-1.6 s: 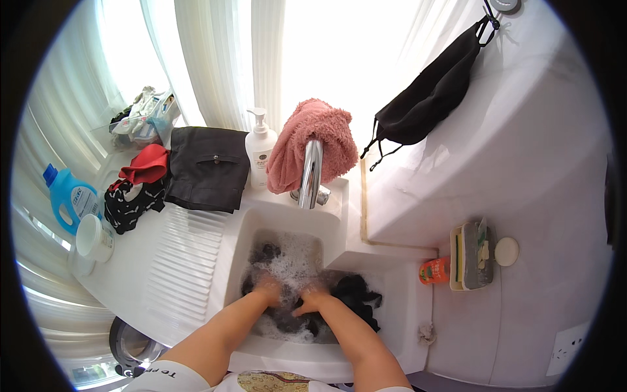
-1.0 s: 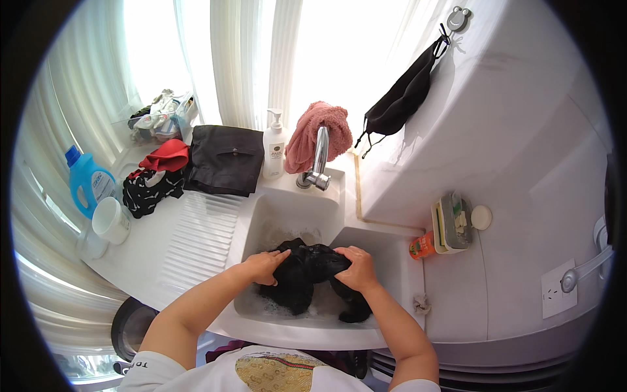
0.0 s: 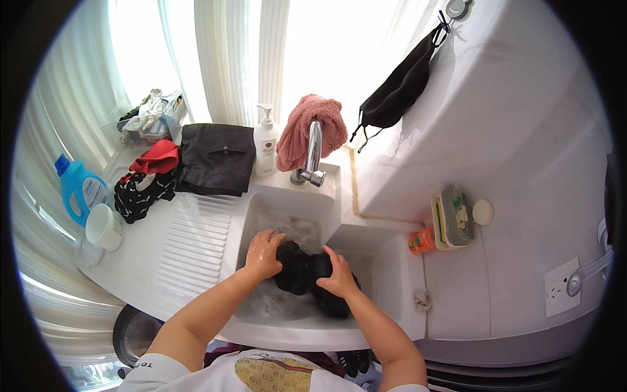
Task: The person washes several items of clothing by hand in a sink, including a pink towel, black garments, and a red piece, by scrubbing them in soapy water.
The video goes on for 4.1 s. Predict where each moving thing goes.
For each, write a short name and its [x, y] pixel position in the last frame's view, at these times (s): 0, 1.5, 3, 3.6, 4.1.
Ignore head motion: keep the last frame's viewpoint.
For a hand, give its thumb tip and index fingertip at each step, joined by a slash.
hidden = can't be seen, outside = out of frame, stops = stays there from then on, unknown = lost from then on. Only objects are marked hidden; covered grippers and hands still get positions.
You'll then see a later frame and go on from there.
left hand: [277, 262]/[285, 238] [312, 284]/[317, 265] [291, 248]/[283, 238] [281, 295]/[293, 265] [272, 271]/[288, 245]
right hand: [318, 282]/[323, 249] [312, 302]/[320, 268] [353, 284]/[353, 270] [303, 292]/[301, 266] [344, 274]/[339, 271]

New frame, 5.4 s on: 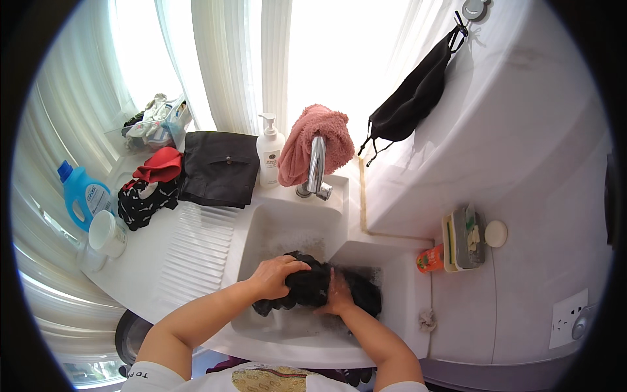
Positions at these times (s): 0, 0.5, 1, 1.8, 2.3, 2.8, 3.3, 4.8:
plain black garment: [310, 285] [267, 244] [205, 275] [213, 266] [236, 280] [311, 282] [314, 296] [297, 277]
left hand: [286, 284]/[307, 268] [246, 249]/[235, 213] [194, 266]/[186, 237] [211, 247]/[207, 251] [215, 253]/[212, 263] [304, 330]/[289, 300] [286, 292]/[297, 254] [269, 262]/[262, 240]
right hand: [315, 307]/[332, 267] [295, 274]/[301, 244] [213, 313]/[229, 252] [208, 277]/[215, 247] [258, 296]/[265, 267] [308, 236]/[297, 216] [334, 271]/[331, 256] [302, 274]/[303, 245]

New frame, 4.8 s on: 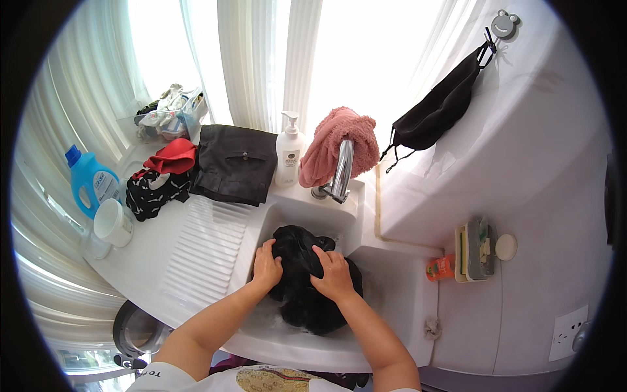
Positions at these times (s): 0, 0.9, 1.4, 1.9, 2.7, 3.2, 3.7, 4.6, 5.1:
plain black garment: [308, 278] [301, 266] [230, 249] [236, 249] [244, 251] [319, 280] [323, 274] [318, 302] [313, 296]
left hand: [281, 261]/[275, 239] [274, 256]/[282, 230] [199, 230]/[202, 209] [232, 251]/[222, 242] [235, 218]/[229, 225] [275, 238]/[268, 256] [293, 257]/[286, 265] [306, 287]/[304, 275] [294, 268]/[297, 260]
right hand: [314, 276]/[317, 247] [323, 259]/[323, 245] [242, 278]/[239, 250] [221, 271]/[233, 238] [228, 267]/[251, 222] [372, 285]/[383, 263] [333, 287]/[337, 264] [306, 307]/[316, 283] [326, 294]/[329, 281]

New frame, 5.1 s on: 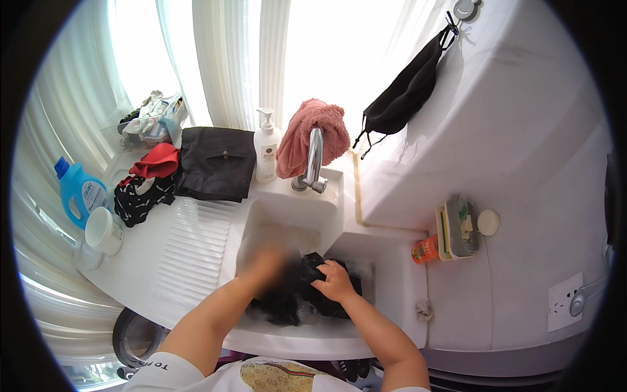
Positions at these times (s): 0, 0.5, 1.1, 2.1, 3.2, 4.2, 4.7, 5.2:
plain black garment: [302, 288] [316, 279] [315, 292] [323, 260] [250, 221] [218, 244] [219, 248] [204, 242]
left hand: [281, 263]/[284, 254] [280, 244]/[283, 245] [299, 293]/[304, 265] [311, 261]/[319, 218] [214, 218]/[232, 214] [212, 248]/[202, 235] [208, 234]/[206, 231] [193, 236]/[184, 213]
right hand: [314, 284]/[316, 271] [350, 262]/[347, 252] [312, 302]/[317, 273] [301, 263]/[331, 239] [275, 203]/[264, 195] [213, 265]/[219, 236] [212, 259]/[222, 235] [182, 251]/[191, 209]

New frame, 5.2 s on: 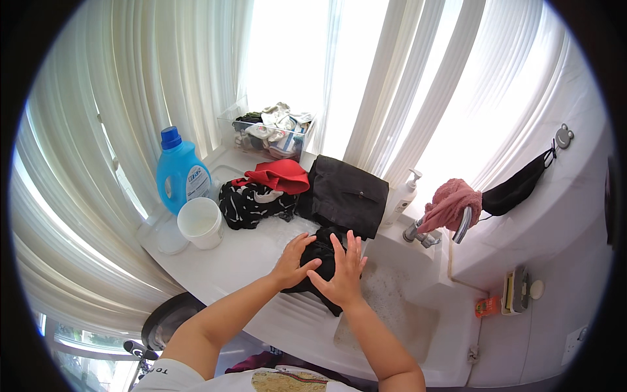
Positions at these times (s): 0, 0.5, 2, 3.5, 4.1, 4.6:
red cloth: [281, 176] [281, 176] [414, 322] [369, 287] [369, 293] [393, 295]
black and white patterned garment: [254, 204] [254, 204] [387, 324] [388, 338] stops
left hand: [317, 260]/[310, 236] [262, 223]/[252, 184] [371, 325]/[377, 310] [360, 309]/[363, 291] [360, 280]/[341, 282] [393, 276]/[393, 279]
right hand: [309, 273]/[333, 238] [286, 209]/[285, 173] [399, 339]/[409, 331] [361, 317]/[367, 294] [368, 290]/[374, 284] [399, 286]/[393, 284]

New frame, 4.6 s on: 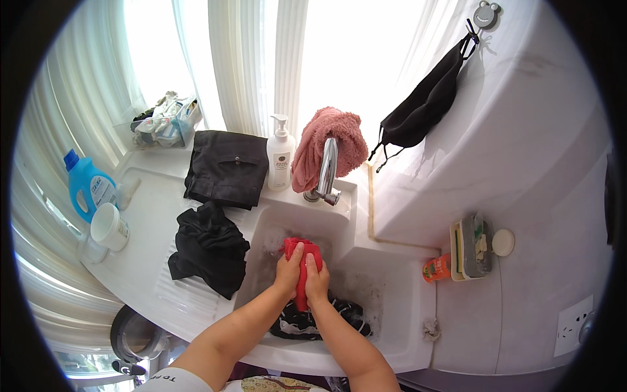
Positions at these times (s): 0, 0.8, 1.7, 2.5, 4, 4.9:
left hand: [297, 244]/[304, 247] [291, 273]/[282, 256] [295, 248]/[295, 256] [288, 265]/[281, 258] [292, 273]/[288, 255] [306, 238]/[304, 238]
right hand: [310, 255]/[308, 254] [295, 269]/[311, 249] [307, 254]/[306, 258] [297, 264]/[313, 249] [294, 278]/[296, 258] [312, 250]/[311, 244]

